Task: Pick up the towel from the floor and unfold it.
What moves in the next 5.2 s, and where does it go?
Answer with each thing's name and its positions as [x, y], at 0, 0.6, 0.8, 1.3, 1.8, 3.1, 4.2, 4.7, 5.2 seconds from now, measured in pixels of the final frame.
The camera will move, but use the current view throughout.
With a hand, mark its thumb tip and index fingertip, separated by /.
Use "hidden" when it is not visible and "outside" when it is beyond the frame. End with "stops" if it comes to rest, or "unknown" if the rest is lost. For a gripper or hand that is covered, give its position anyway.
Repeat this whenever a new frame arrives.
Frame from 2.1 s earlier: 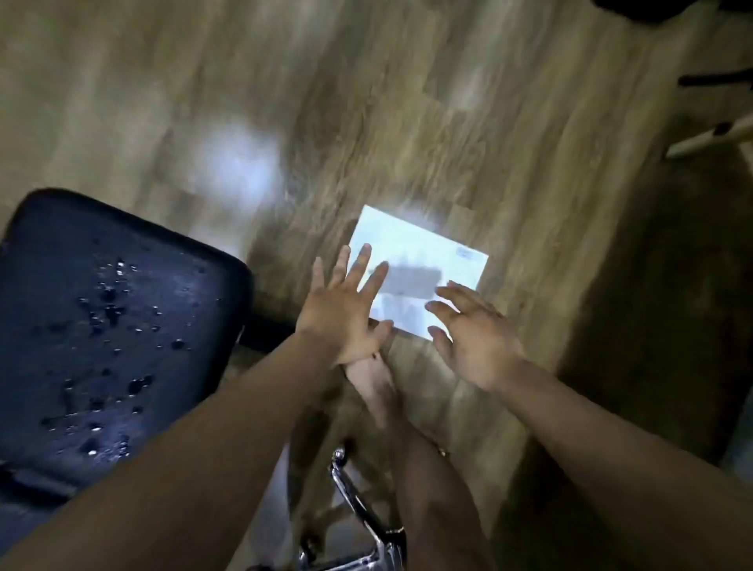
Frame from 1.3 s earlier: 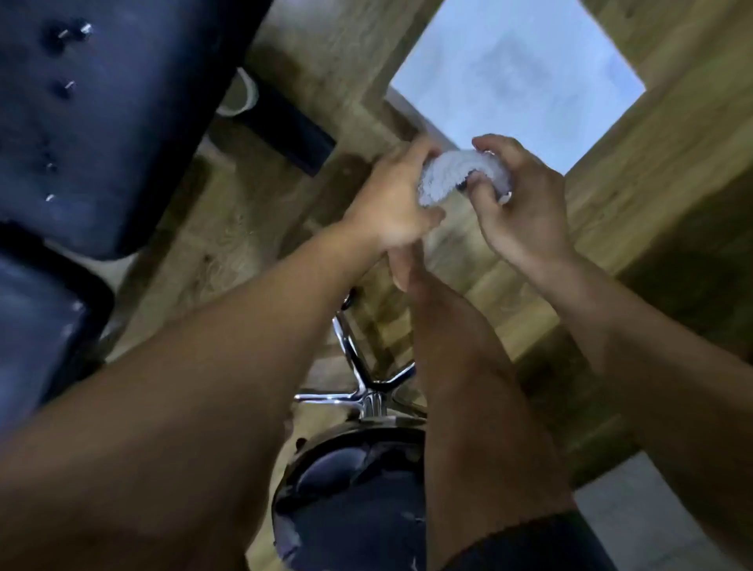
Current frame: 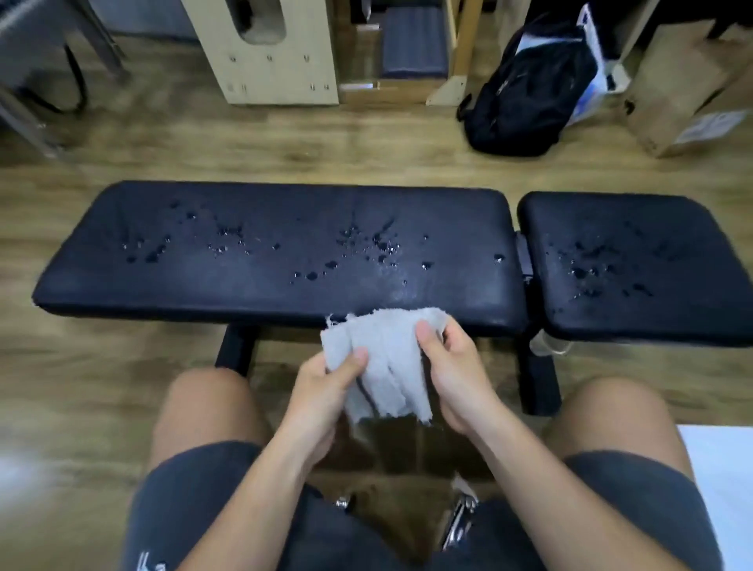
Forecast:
small light gray towel: [386, 364] [407, 427] [391, 433] [338, 497] outside [59, 556] outside [50, 429] [66, 311]
left hand: [365, 353]/[372, 351] [355, 398]/[356, 395] [331, 394]/[324, 389] [326, 432]/[341, 437] [173, 503]/[193, 508] [59, 560]/[51, 519] outside/[27, 438] [82, 430]/[90, 425] [87, 320]/[88, 320]
right hand: [422, 328]/[412, 327] [466, 370]/[452, 368] [468, 377]/[462, 382] [342, 429]/[335, 432] [216, 526]/[179, 528] [138, 532]/[114, 510] [20, 424]/[50, 399] [69, 427]/[112, 396] [100, 315]/[108, 296]

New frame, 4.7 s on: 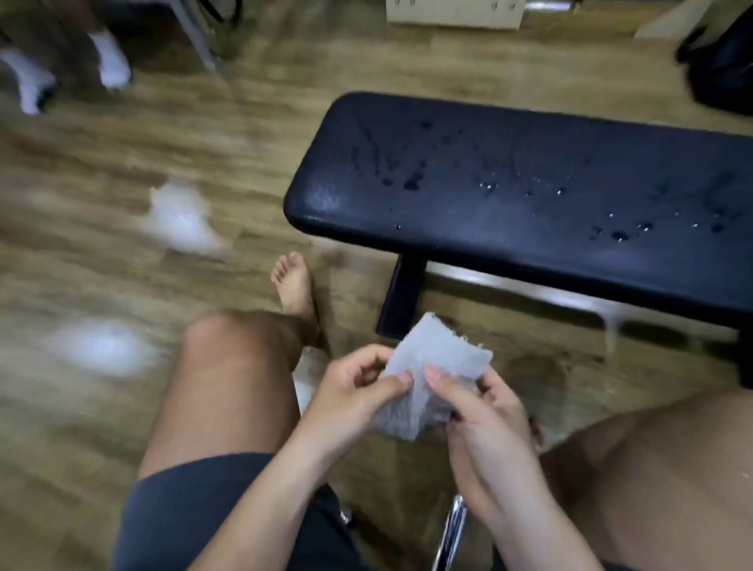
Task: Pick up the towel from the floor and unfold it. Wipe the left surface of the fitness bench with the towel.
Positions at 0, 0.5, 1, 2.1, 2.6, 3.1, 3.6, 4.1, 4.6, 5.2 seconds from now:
small light gray towel: [428, 374] [422, 245] [373, 236] [322, 144] [357, 125] [312, 202] [320, 118] [351, 114] [341, 218] [353, 206]
left hand: [409, 373]/[413, 368] [400, 249]/[400, 248] [365, 241]/[375, 215] [325, 227]/[326, 199] [336, 232]/[335, 195] [332, 242]/[333, 200] [312, 198]/[306, 194] [299, 230]/[301, 183] [291, 219]/[303, 177] [326, 157]/[327, 134]
right hand: [425, 372]/[434, 341] [424, 246]/[426, 224] [384, 222]/[383, 205] [334, 150]/[319, 136] [354, 119]/[340, 117] [320, 206]/[304, 191] [323, 119]/[322, 116] [357, 107]/[344, 100] [360, 229]/[329, 206] [352, 214]/[342, 194]

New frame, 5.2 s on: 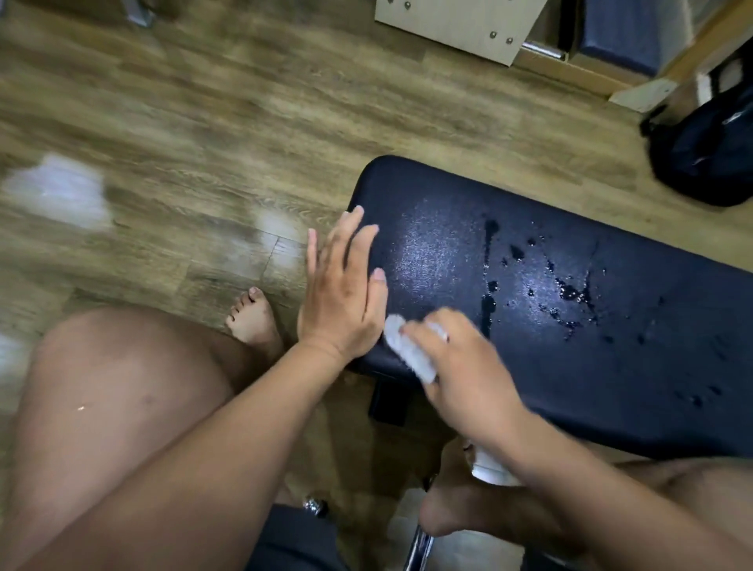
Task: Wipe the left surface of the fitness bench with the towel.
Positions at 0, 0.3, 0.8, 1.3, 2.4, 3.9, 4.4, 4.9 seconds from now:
small light gray towel: [413, 346] [436, 434] [523, 407] [486, 429] [534, 409] [529, 350] [476, 326] [629, 357]
left hand: [379, 274]/[374, 233] [386, 274]/[382, 241] [566, 482]/[524, 420] [465, 402]/[469, 419] [497, 413]/[495, 396] [420, 377]/[446, 302] [430, 370]/[447, 308] [419, 390]/[448, 310]
right hand: [410, 355]/[399, 328] [445, 432]/[428, 402] [602, 400]/[531, 391] [518, 415]/[516, 403] [577, 385]/[592, 374] [534, 413]/[525, 359] [454, 374]/[455, 322] [588, 390]/[578, 358]

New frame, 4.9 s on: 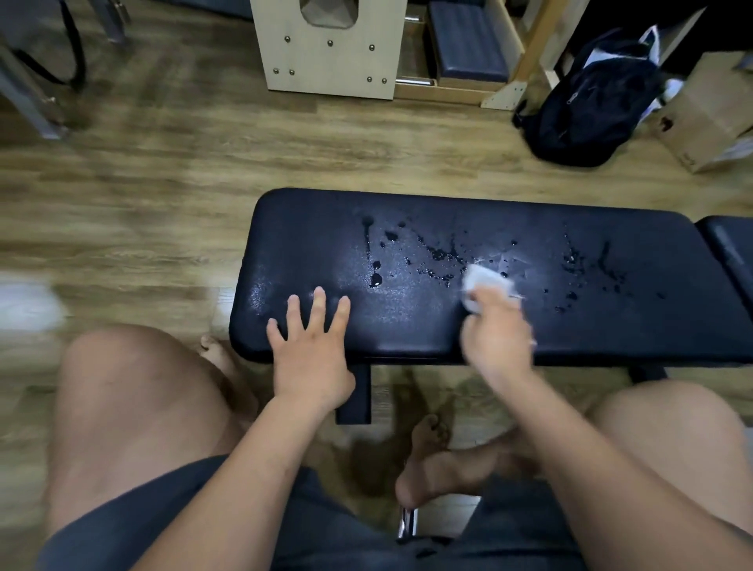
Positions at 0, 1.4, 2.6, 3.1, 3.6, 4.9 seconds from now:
small light gray towel: [488, 287] [525, 264] [371, 255] [325, 231] [501, 216] [282, 312]
left hand: [337, 363]/[342, 291] [371, 365]/[341, 296] [362, 366]/[340, 295] [355, 371]/[342, 300] [347, 369]/[341, 292] [245, 330]/[237, 305]
right hand: [467, 322]/[458, 302] [513, 293]/[499, 275] [409, 288]/[382, 261] [334, 273]/[308, 239] [502, 245]/[487, 224] [301, 354]/[271, 334]

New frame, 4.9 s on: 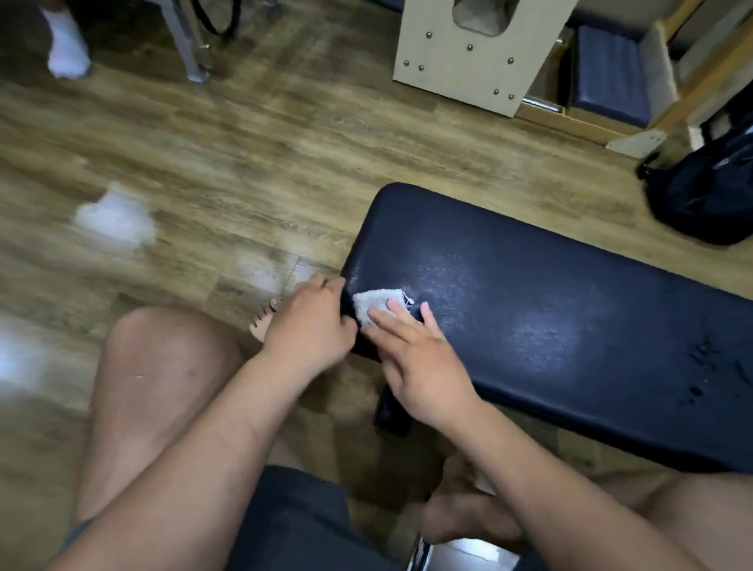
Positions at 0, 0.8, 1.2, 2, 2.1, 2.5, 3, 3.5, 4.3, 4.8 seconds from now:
small light gray towel: [384, 308] [417, 310] [398, 305] [395, 218] [375, 282] [364, 305] [417, 200] [400, 255] [424, 198] [436, 201]
left hand: [346, 315]/[341, 287] [394, 281]/[392, 269] [340, 290]/[339, 288] [375, 337]/[373, 305] [392, 340]/[392, 308] [417, 356]/[420, 327] [417, 364]/[423, 331] [361, 273]/[362, 269] [347, 266]/[357, 242] [362, 270]/[375, 248]
right hand: [391, 357]/[367, 327] [411, 283]/[401, 280] [396, 299]/[394, 270] [407, 228]/[395, 218] [393, 279]/[377, 274] [388, 279]/[366, 277] [424, 206]/[409, 194] [405, 294]/[394, 275] [413, 204]/[416, 197] [429, 201]/[441, 207]

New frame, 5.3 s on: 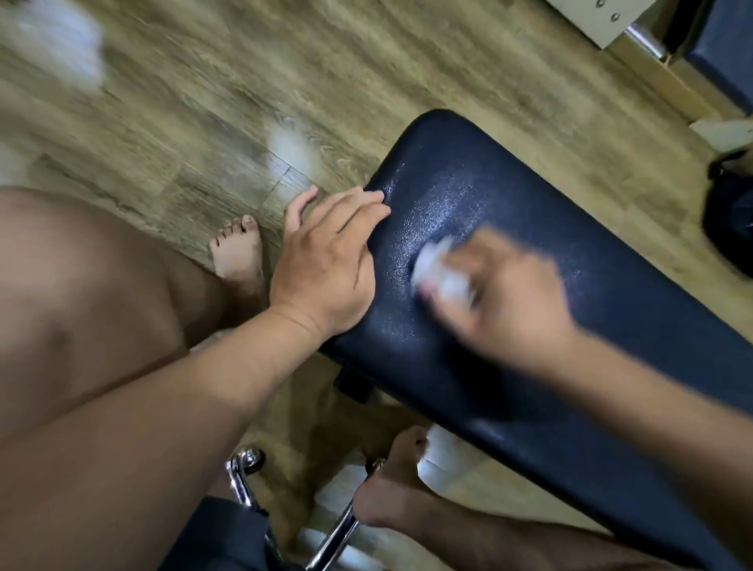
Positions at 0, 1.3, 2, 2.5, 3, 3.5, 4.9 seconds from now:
small light gray towel: [441, 273] [459, 372] [508, 299] [474, 407] [586, 286] [635, 266] [600, 319]
left hand: [361, 240]/[385, 210] [363, 243]/[383, 209] [359, 244]/[379, 211] [362, 245]/[380, 214] [361, 243]/[383, 210] [360, 244]/[380, 211] [385, 251]/[413, 221]
right hand: [426, 306]/[427, 288] [466, 357]/[458, 344] [485, 330]/[483, 317] [488, 395]/[477, 386] [591, 286]/[583, 280] [641, 264]/[626, 271] [604, 320]/[582, 320]

